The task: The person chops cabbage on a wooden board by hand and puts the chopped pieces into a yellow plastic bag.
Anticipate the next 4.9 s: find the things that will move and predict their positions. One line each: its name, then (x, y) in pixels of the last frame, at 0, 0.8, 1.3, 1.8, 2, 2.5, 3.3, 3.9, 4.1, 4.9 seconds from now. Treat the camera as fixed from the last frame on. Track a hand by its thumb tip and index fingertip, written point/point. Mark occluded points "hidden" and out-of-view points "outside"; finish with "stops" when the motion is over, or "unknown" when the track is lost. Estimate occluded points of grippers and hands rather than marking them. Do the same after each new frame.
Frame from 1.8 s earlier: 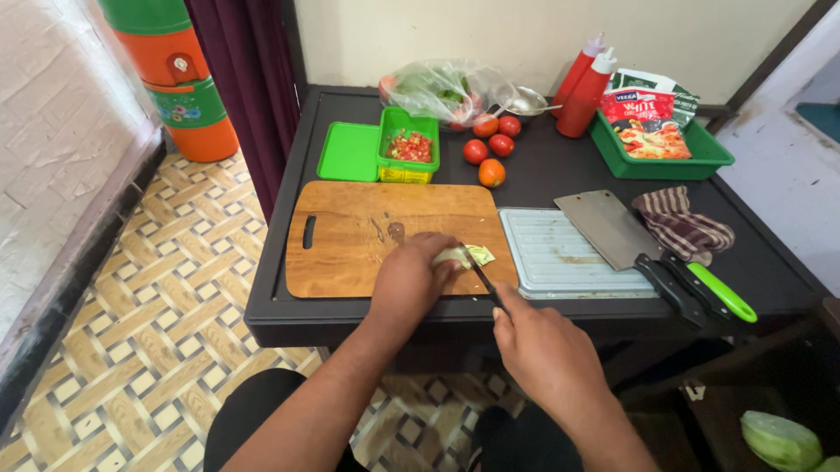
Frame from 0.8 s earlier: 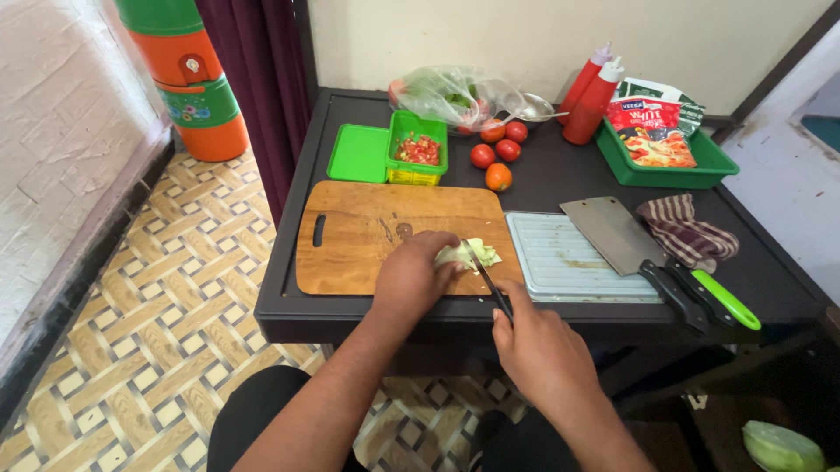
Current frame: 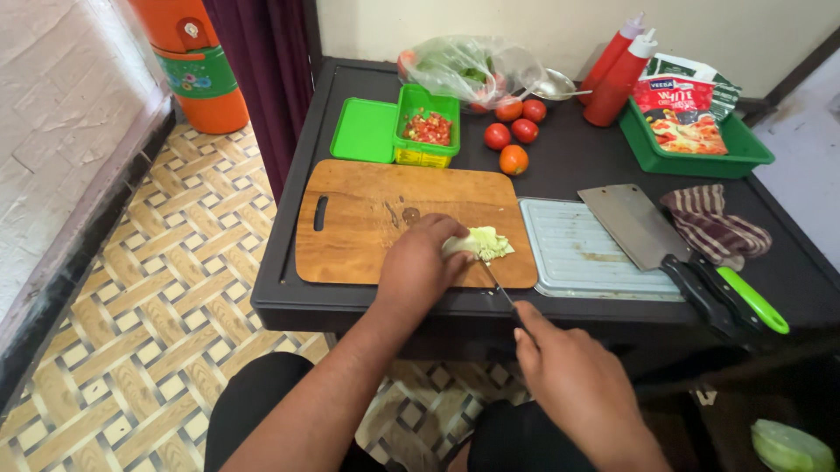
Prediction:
small black-handled knife: (504, 294) (482, 263) (505, 274) (482, 261) (494, 294) (494, 276) (516, 294) (493, 271) stops
right hand: (519, 334)/(519, 304) (483, 273)/(487, 255) (519, 307)/(522, 285) (484, 273)/(487, 256) (504, 330)/(508, 296) (502, 304)/(505, 276) (524, 325)/(531, 295) (501, 304)/(505, 271) (498, 301)/(500, 269) (509, 301)/(508, 275)

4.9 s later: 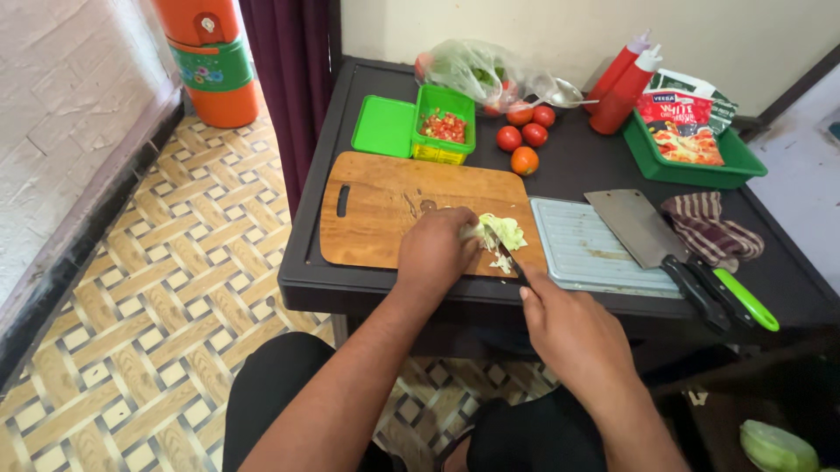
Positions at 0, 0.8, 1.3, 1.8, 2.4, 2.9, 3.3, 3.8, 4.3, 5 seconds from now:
small black-handled knife: (511, 261) (490, 249) (509, 277) (511, 280) (527, 254) (508, 261) (488, 249) (516, 270) (498, 265) (512, 257)
right hand: (526, 291)/(524, 267) (494, 260)/(492, 239) (519, 299)/(516, 275) (526, 308)/(521, 282) (538, 287)/(538, 257) (517, 291)/(516, 260) (494, 261)/(494, 240) (531, 300)/(529, 274) (505, 292)/(505, 269) (522, 293)/(528, 253)

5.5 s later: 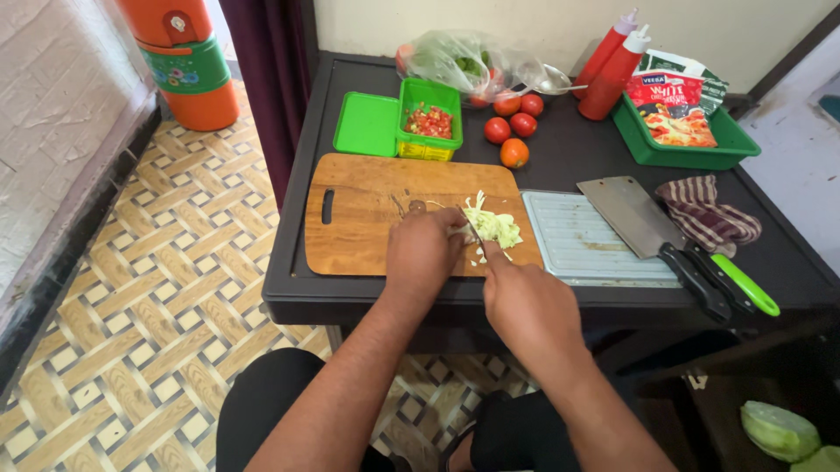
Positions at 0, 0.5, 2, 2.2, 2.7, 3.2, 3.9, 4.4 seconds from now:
small black-handled knife: (480, 244) (491, 271) (502, 257) (491, 252) (477, 244) (502, 259) (475, 246) (500, 259)
right hand: (490, 274)/(490, 246) (505, 309)/(502, 276) (521, 298)/(517, 261) (504, 286)/(504, 252) (485, 267)/(485, 242) (521, 299)/(518, 267) (485, 272)/(485, 245) (522, 295)/(521, 269)

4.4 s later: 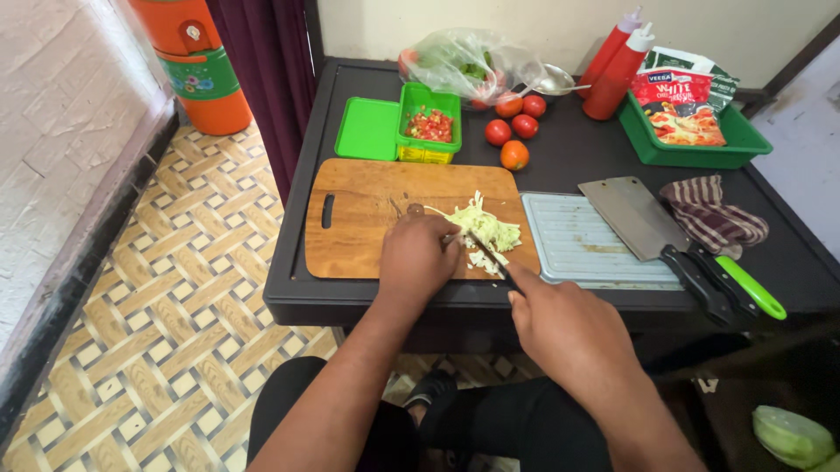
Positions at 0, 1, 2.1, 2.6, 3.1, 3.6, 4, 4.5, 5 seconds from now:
small black-handled knife: (496, 262) (487, 272) (481, 267) (487, 265) (469, 253) (485, 269) (475, 263) (485, 279) (471, 264)
right hand: (517, 299)/(518, 272) (497, 307)/(498, 279) (493, 302)/(496, 274) (499, 303)/(504, 272) (479, 279)/(481, 257) (502, 310)/(507, 279) (482, 295)/(488, 268) (495, 320)/(498, 282) (478, 294)/(481, 262)

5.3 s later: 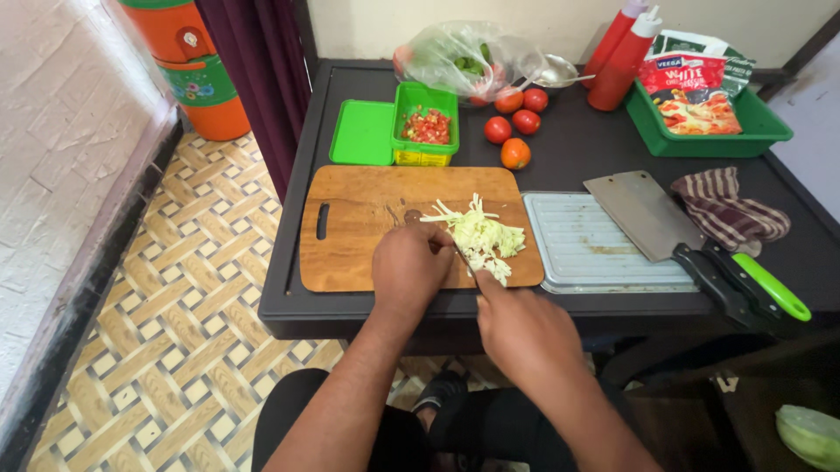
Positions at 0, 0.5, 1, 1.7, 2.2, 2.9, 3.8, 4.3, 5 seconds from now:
small black-handled knife: (471, 270) (510, 268) (518, 251) (546, 222) (496, 211) (475, 205) (529, 210) (556, 213) (510, 248)
left hand: (446, 247)/(444, 244) (443, 241)/(446, 225) (498, 258)/(507, 235) (468, 231)/(471, 218) (474, 236)/(470, 225) (474, 236)/(470, 228) (429, 198)/(425, 189) (439, 223)/(434, 208) (446, 238)/(442, 229)
right hand: (482, 303)/(484, 274) (529, 297)/(519, 264) (533, 277)/(528, 245) (550, 247)/(552, 234) (491, 244)/(491, 239) (481, 236)/(486, 230) (811, 218)/(810, 214) (555, 229)/(559, 218) (525, 285)/(521, 244)

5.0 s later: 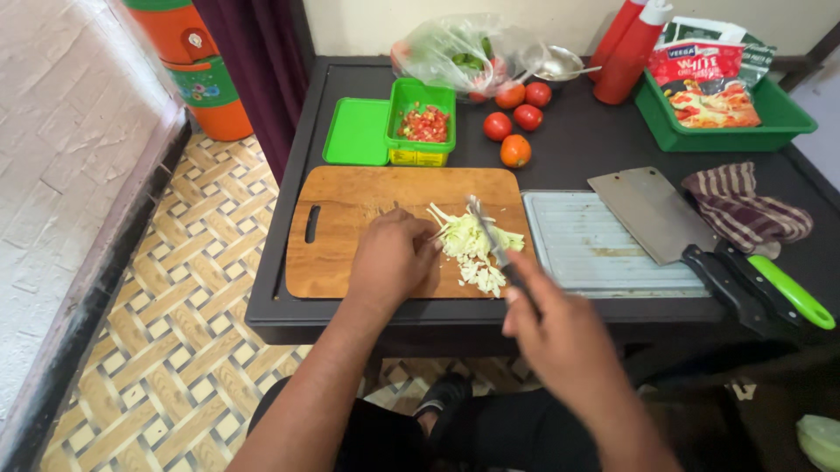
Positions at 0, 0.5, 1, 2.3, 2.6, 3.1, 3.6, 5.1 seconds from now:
small black-handled knife: (500, 256) (456, 276) (491, 272) (545, 239) (546, 237) (513, 235) (507, 252) (656, 266)
pale green cut cabbage: (475, 241) (475, 241) (475, 241) (480, 242) (478, 241) (475, 242) (471, 243) (531, 260)
left hand: (436, 243)/(432, 234) (432, 244)/(424, 243) (424, 236)/(433, 224) (500, 276)/(447, 201) (487, 243)/(441, 201) (452, 229)/(449, 223) (465, 243)/(458, 237) (697, 446)/(710, 432)
right hand: (514, 297)/(512, 252) (460, 320)/(461, 277) (504, 315)/(495, 266) (554, 259)/(562, 248) (555, 258)/(563, 248) (523, 262)/(532, 247) (514, 271)/(523, 256) outside

